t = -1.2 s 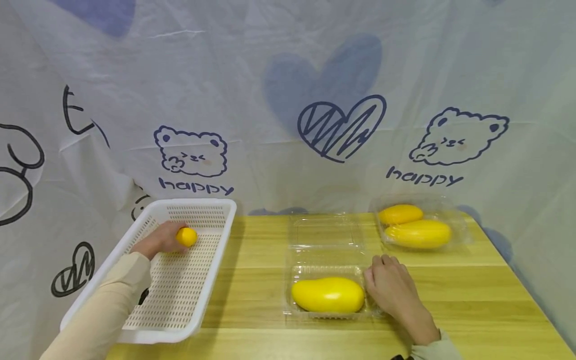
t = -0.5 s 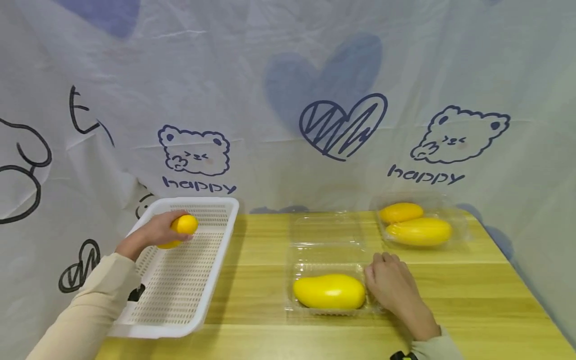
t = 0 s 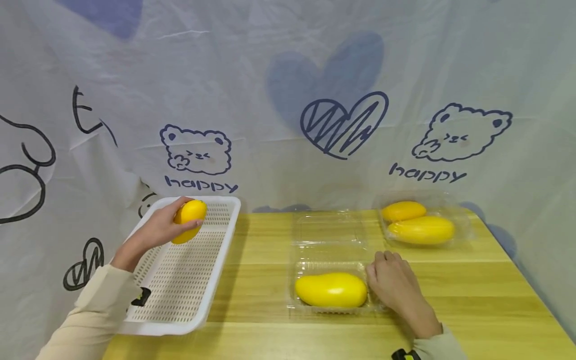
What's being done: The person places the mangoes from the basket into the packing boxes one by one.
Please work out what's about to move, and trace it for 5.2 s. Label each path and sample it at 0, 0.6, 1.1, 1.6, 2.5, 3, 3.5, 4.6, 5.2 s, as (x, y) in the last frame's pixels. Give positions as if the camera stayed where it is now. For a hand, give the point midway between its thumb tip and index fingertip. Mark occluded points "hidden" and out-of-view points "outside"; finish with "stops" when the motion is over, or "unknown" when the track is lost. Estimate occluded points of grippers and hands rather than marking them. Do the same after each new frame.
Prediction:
small orange-yellow mango: (189, 220) (207, 216) (217, 215) (226, 218) (259, 224) (271, 227) (281, 233) (289, 235) (310, 244)
left hand: (203, 211) (221, 204) (227, 201) (233, 200) (261, 201) (276, 206) (285, 213) (293, 215) (313, 231)

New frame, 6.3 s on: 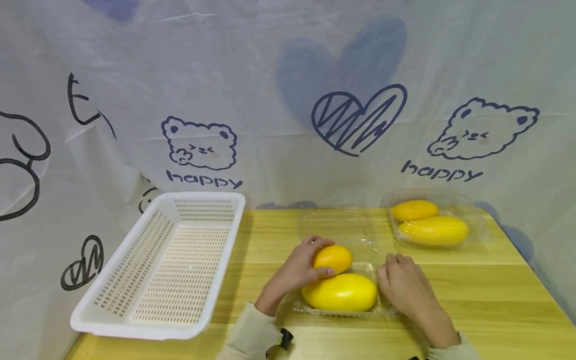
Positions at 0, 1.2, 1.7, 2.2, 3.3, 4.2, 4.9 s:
small orange-yellow mango: (332, 260) (332, 264) (333, 265) (325, 266) (325, 266) (322, 261) (318, 247)
clear plastic clamshell box: (340, 280) (340, 280) (340, 280) (340, 280) (340, 279) (337, 273) (332, 257)
large yellow mango: (340, 293) (340, 293) (340, 293) (340, 293) (340, 293) (340, 289) (334, 272)
left hand: (330, 252) (329, 257) (325, 257) (296, 224) (298, 224) (296, 214) (300, 215)
right hand: (378, 265) (378, 266) (378, 265) (378, 266) (378, 266) (375, 261) (367, 245)

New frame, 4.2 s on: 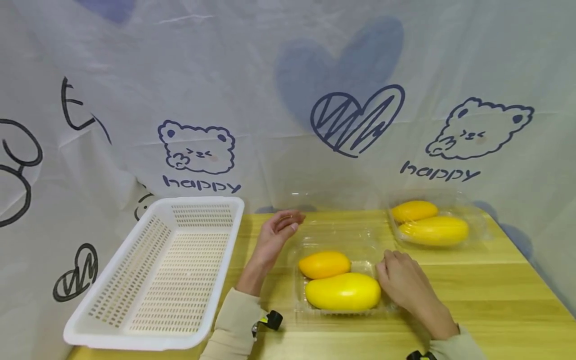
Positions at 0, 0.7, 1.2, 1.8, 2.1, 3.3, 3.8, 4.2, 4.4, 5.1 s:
small orange-yellow mango: (324, 264) (319, 250) (316, 241) (318, 237) stops
clear plastic clamshell box: (339, 275) (335, 259) (333, 249) stops
large yellow mango: (343, 292) (336, 274) (333, 264) (332, 259) stops
left hand: (296, 216) (301, 217) (307, 232) (310, 247) (309, 252) (349, 280) (365, 282) (365, 270) stops
right hand: (377, 262) (368, 246) (362, 233) (365, 235) (369, 241) (369, 251) (370, 252) (370, 253) stops

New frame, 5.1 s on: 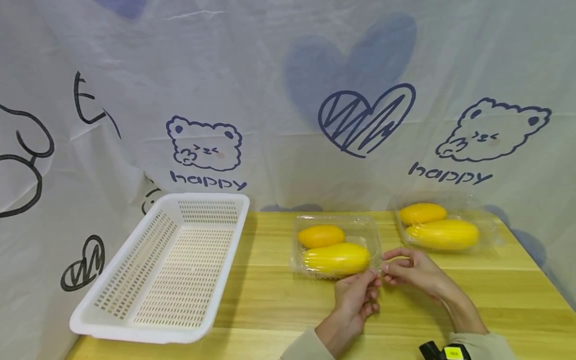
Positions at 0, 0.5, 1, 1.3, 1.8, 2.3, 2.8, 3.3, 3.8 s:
left hand: (373, 269) (374, 268) (372, 276) (365, 291) (322, 258) (290, 241) (294, 248) stops
right hand: (375, 258) (376, 256) (377, 255) (376, 252) (376, 253) (376, 253) (383, 248) (346, 265) (308, 279)

